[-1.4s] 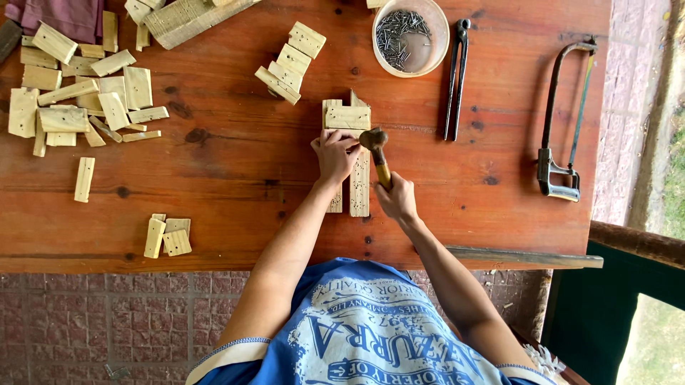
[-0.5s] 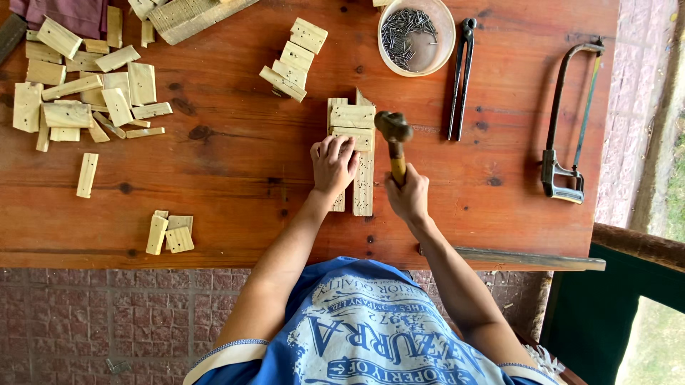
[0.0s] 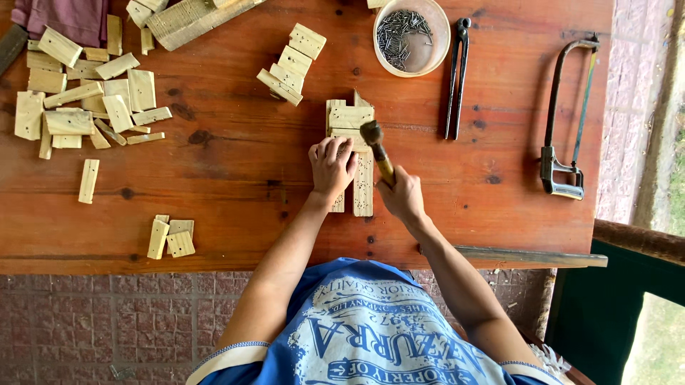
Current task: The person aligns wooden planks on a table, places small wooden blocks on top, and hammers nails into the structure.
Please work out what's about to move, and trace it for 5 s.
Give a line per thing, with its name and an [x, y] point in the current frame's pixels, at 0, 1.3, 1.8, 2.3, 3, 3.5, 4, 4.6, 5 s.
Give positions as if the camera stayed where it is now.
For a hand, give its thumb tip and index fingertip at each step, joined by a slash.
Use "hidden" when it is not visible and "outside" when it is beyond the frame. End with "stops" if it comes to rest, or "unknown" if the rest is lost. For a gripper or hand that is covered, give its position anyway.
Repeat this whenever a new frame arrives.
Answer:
hammer with yellow handle: [380, 156] [400, 156] [382, 165] [403, 183] [399, 184] [386, 169] [387, 164] [398, 157] [398, 139]
left hand: [355, 152]/[352, 141] [360, 155]/[353, 143] [360, 156]/[353, 143] [361, 159]/[369, 143] [361, 161]/[372, 141] [363, 162]/[359, 139] [364, 163]/[355, 140] [374, 156]/[365, 140] [371, 156]/[367, 140]
right hand: [382, 182]/[390, 185] [395, 185]/[403, 187] [383, 189]/[393, 187] [401, 206]/[404, 211] [395, 206]/[398, 211] [385, 192]/[390, 192] [385, 187]/[393, 189] [380, 176]/[380, 165] [379, 159]/[378, 152]

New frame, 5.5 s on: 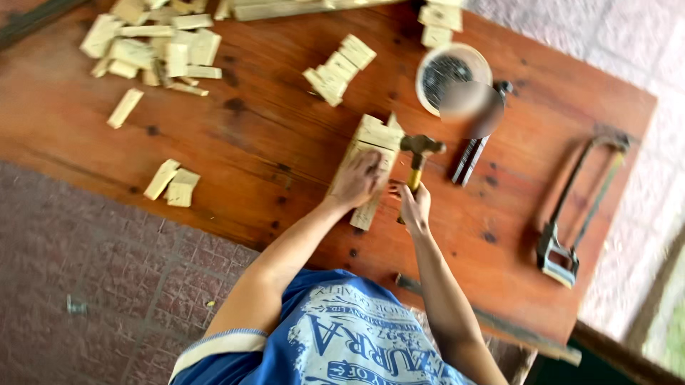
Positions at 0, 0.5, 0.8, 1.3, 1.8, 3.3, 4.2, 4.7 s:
hammer with yellow handle: [415, 169] [405, 180] [400, 182] [400, 192] [406, 203] [504, 191] [521, 171] [521, 171]
left hand: [386, 179]/[385, 166] [378, 184]/[375, 159] [379, 185]/[375, 159] [374, 189]/[357, 151] [388, 188]/[386, 159] [460, 225]/[463, 206] [447, 164]/[439, 148] [446, 161]/[435, 147]
right hand: [401, 184]/[399, 179] [402, 202]/[406, 210] [391, 207]/[399, 211] [378, 204]/[381, 195] [383, 216]/[385, 210] [497, 209]/[500, 208] [477, 141]/[479, 132] [436, 84]/[433, 78]

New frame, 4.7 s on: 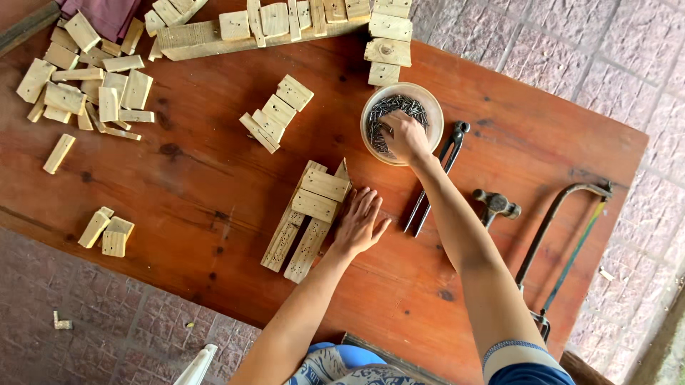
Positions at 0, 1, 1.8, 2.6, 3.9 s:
two-plank wooden assembly with cross blocks: [309, 219] [309, 219] [308, 217] [320, 225] [322, 228]
left hand: [392, 217]/[380, 200] [388, 228]/[387, 215] [285, 254]/[273, 224] [299, 240]/[290, 219] [301, 225]/[297, 210]
right hand: [382, 131]/[378, 125] [400, 231]/[392, 223] [282, 268]/[278, 260] [308, 284]/[305, 277] [311, 220]/[307, 213]

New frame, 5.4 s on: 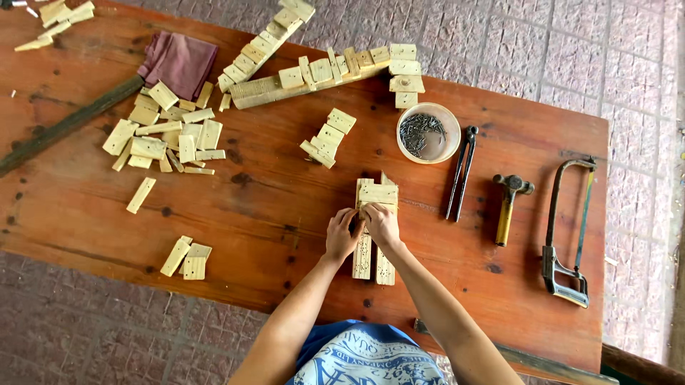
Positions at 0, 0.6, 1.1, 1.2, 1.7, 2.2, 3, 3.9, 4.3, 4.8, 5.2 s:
hammer with yellow handle: [507, 205] [507, 205] [507, 205] [507, 205] [508, 201] [512, 202] [393, 229] [374, 216] [374, 214] [387, 228] [431, 268]
left hand: [364, 219]/[359, 210] [375, 224]/[368, 210] [463, 264]/[465, 251] [469, 259]/[471, 248] [485, 249]/[482, 236] [479, 248]/[476, 235] [365, 230]/[358, 223] [367, 217]/[350, 205] [367, 218]/[350, 206] [368, 218]/[347, 201] [377, 222]/[367, 209]
right hand: [363, 211]/[361, 211] [412, 262]/[410, 258] [475, 266]/[473, 261] [487, 263]/[485, 259] [499, 221]/[514, 212] [513, 222]/[513, 223] [392, 252]/[402, 258] [370, 240]/[378, 244] [369, 242]/[377, 247] [382, 252]/[385, 257] [419, 288]/[421, 291]

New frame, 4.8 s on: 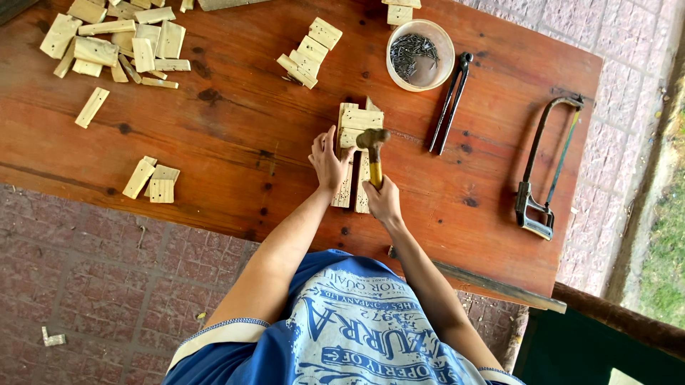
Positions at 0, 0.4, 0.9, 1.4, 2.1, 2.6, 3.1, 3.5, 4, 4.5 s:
hammer with yellow handle: [375, 159] [417, 200] [469, 177] [495, 128] stops
left hand: [356, 148]/[334, 129] [364, 152]/[355, 138] [439, 183]/[442, 169] [448, 173]/[439, 159] [446, 173]/[441, 162] [355, 179]/[343, 167] [352, 180]/[334, 158] [348, 186]/[335, 159] [344, 192]/[328, 168] [305, 204]/[297, 196]
right hand: [368, 183]/[371, 188] [404, 219]/[405, 222] [459, 198]/[460, 190] [489, 142]/[504, 131] [468, 184]/[468, 178] [386, 202]/[391, 195] [355, 191]/[379, 167] [351, 199]/[378, 174] [351, 204]/[376, 179] [336, 212]/[344, 189]

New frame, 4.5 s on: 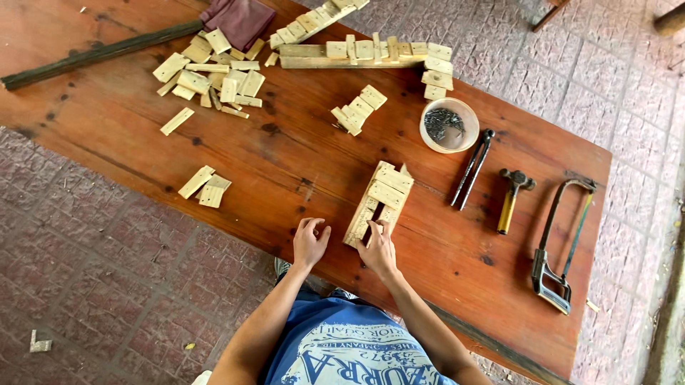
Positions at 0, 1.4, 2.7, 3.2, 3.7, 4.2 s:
small rectangular wooden block: [195, 183] [190, 184] [377, 217] [383, 204] stops
left hand: [330, 229]/[324, 221] [185, 203]/[180, 195] [360, 213]/[363, 209] [367, 203]/[368, 198] stops
right hand: [357, 241]/[367, 222] [210, 181]/[206, 172] [390, 231]/[392, 226] [394, 219]/[399, 213] stops

